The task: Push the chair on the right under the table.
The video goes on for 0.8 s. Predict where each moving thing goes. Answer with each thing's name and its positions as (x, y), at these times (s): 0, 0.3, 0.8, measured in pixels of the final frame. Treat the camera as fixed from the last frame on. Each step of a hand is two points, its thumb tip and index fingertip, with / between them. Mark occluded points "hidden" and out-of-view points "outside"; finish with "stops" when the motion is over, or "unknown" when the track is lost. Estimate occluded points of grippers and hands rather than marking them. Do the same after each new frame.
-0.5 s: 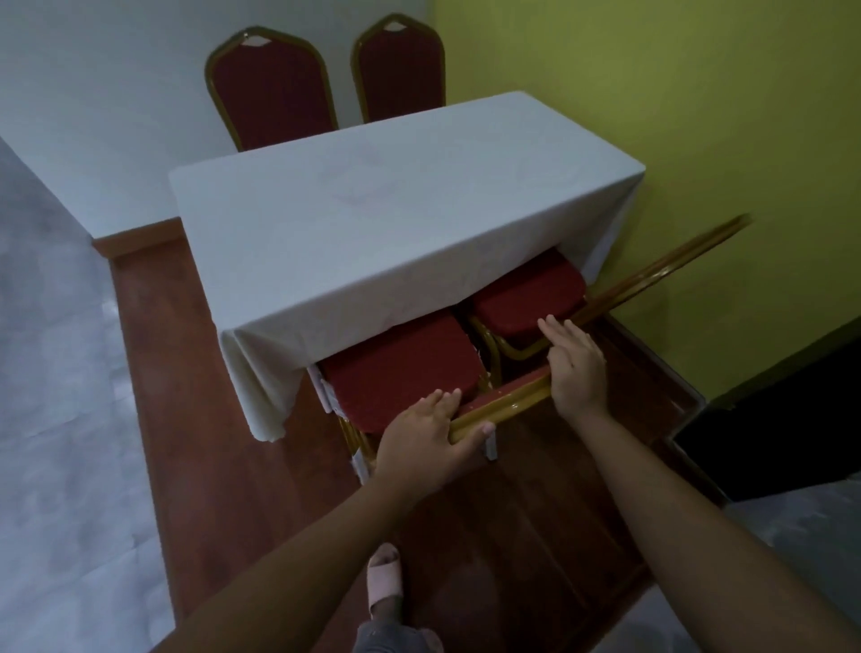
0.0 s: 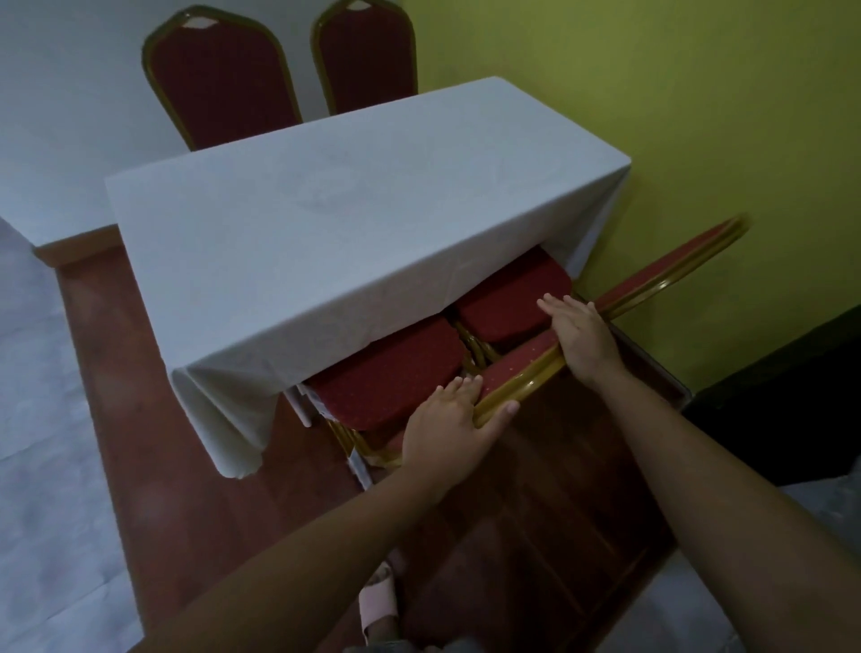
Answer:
red padded chair with gold frame: (410, 386) (413, 384) (402, 409)
left hand: (514, 403)/(482, 369) (514, 401)/(478, 369) (497, 404)/(458, 364)
right hand: (562, 314)/(540, 299) (561, 312)/(542, 301) (561, 351)/(580, 328)

